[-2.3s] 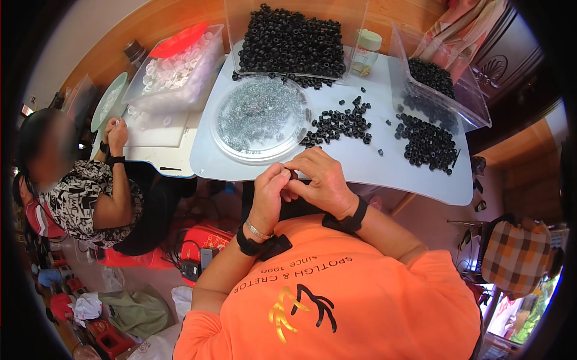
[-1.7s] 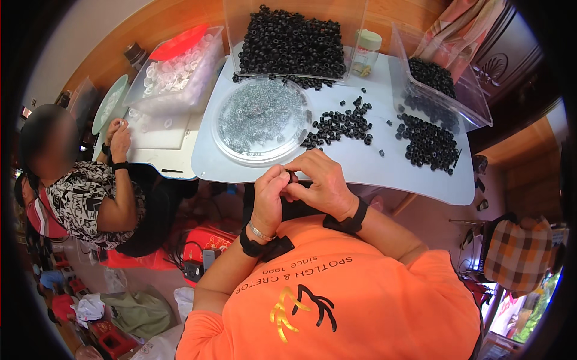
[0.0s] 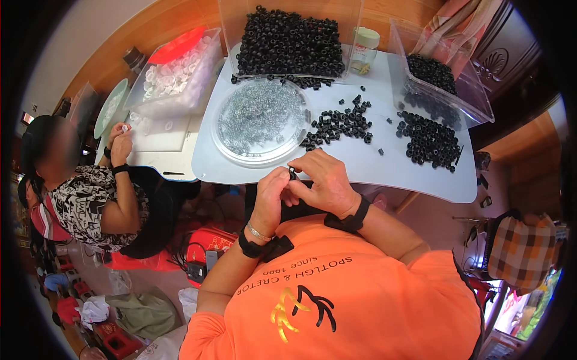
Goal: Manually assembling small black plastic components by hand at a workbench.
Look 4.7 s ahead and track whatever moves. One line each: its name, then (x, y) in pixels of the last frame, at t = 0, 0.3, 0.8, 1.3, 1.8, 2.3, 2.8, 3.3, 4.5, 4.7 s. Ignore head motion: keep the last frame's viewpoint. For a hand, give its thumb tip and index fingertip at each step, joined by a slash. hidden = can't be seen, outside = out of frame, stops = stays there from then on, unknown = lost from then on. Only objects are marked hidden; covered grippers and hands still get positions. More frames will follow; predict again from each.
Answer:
left hand: (283, 172)/(295, 184) (284, 172)/(296, 183) (283, 172)/(297, 179) (284, 171)/(297, 180) (285, 172)/(298, 179) (284, 169)/(298, 176) (285, 166)/(299, 174) (282, 167)/(295, 177) (287, 168)/(299, 169) (288, 168)/(297, 176)

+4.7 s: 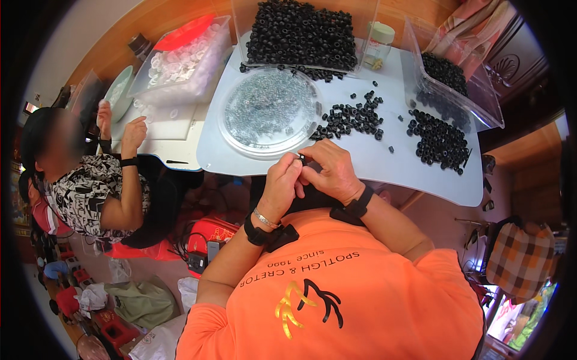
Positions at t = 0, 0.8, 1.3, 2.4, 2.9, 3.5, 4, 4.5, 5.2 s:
small black plastic cap: (303, 159) (303, 160) (364, 112) hidden hidden hidden hidden hidden hidden
small black plastic cap: hidden hidden hidden hidden hidden (319, 149) (291, 169) hidden hidden
left hand: (296, 161)/(306, 169) (295, 158)/(303, 168) (297, 150)/(306, 156) (298, 152)/(306, 159) unknown
right hand: (305, 166)/(305, 155) (304, 166)/(304, 156) (355, 125)/(366, 103) (383, 113)/(382, 108) (376, 115)/(374, 110) (326, 152)/(326, 142) (288, 180)/(288, 165) (304, 115)/(307, 109) (301, 109)/(300, 104)

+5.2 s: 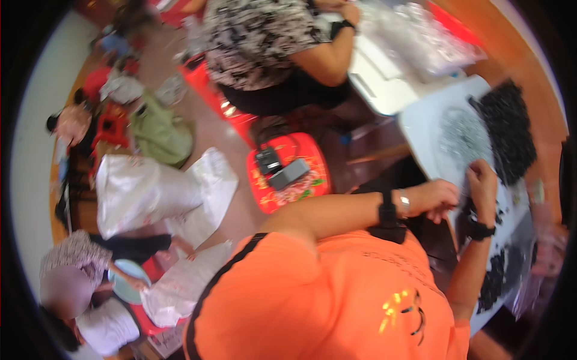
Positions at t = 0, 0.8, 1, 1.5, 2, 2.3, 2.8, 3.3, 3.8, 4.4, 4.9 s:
small black plastic cap: hidden (445, 200) (446, 199) (444, 195) (456, 183) hidden hidden hidden hidden hidden hidden
left hand: (454, 202)/(452, 208) (444, 195)/(441, 204) (446, 195)/(442, 204) (443, 189)/(440, 198) (456, 183)/(454, 186) (464, 187)/(464, 181) (466, 189)/(463, 187) (461, 187)/(458, 193) (458, 172)/(456, 183) (442, 203)/(444, 209) (438, 234)/(436, 238)
right hand: (473, 171)/(474, 167) (478, 173)/(476, 167) (467, 171)/(466, 166) (469, 175)/(468, 171) (471, 167)/(469, 173) (470, 165)/(469, 180) (470, 164)/(466, 181) (466, 169)/(461, 181) (462, 161)/(456, 173) (453, 180)/(441, 193) (449, 206)/(439, 220)

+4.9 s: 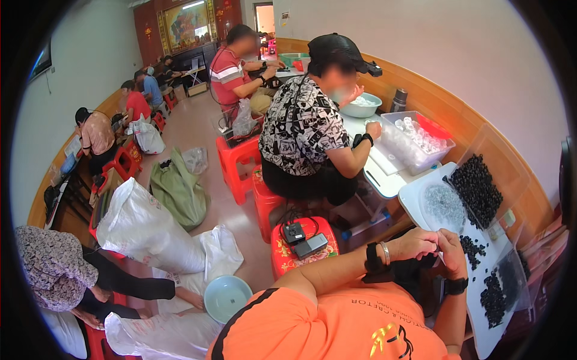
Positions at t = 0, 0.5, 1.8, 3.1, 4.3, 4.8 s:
small black plastic cap: hidden hidden hidden (433, 231) (425, 216) (423, 222)
left hand: (435, 246)/(434, 253) (434, 247)/(435, 254) (428, 228)/(425, 233) (432, 225)/(430, 234) (424, 212)/(424, 220) (423, 217)/(421, 226)
right hand: (437, 233)/(433, 246) (438, 238)/(434, 248) (440, 236)/(444, 224) (447, 228)/(445, 227) (470, 244)/(470, 242) (459, 240)/(461, 238)

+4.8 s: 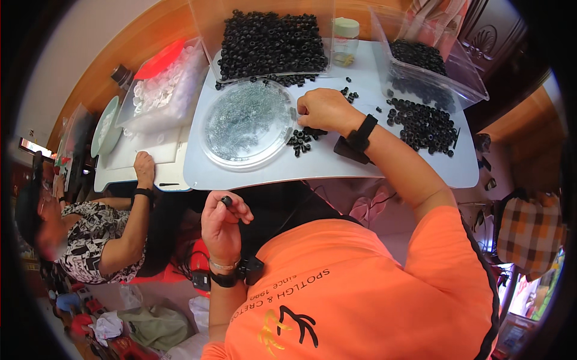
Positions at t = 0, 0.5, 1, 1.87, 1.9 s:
small black plastic cap: (226, 201) (229, 201) (249, 192) (262, 197) (262, 197)
left hand: (219, 202)/(232, 204) (220, 201)/(234, 203) (239, 192)/(254, 193) (254, 198)/(266, 197) (254, 198)/(266, 197)
right hand: (305, 120)/(305, 113) (317, 106)/(320, 102) (260, 186)/(257, 186) (268, 182)/(261, 183) (268, 185)/(261, 186)

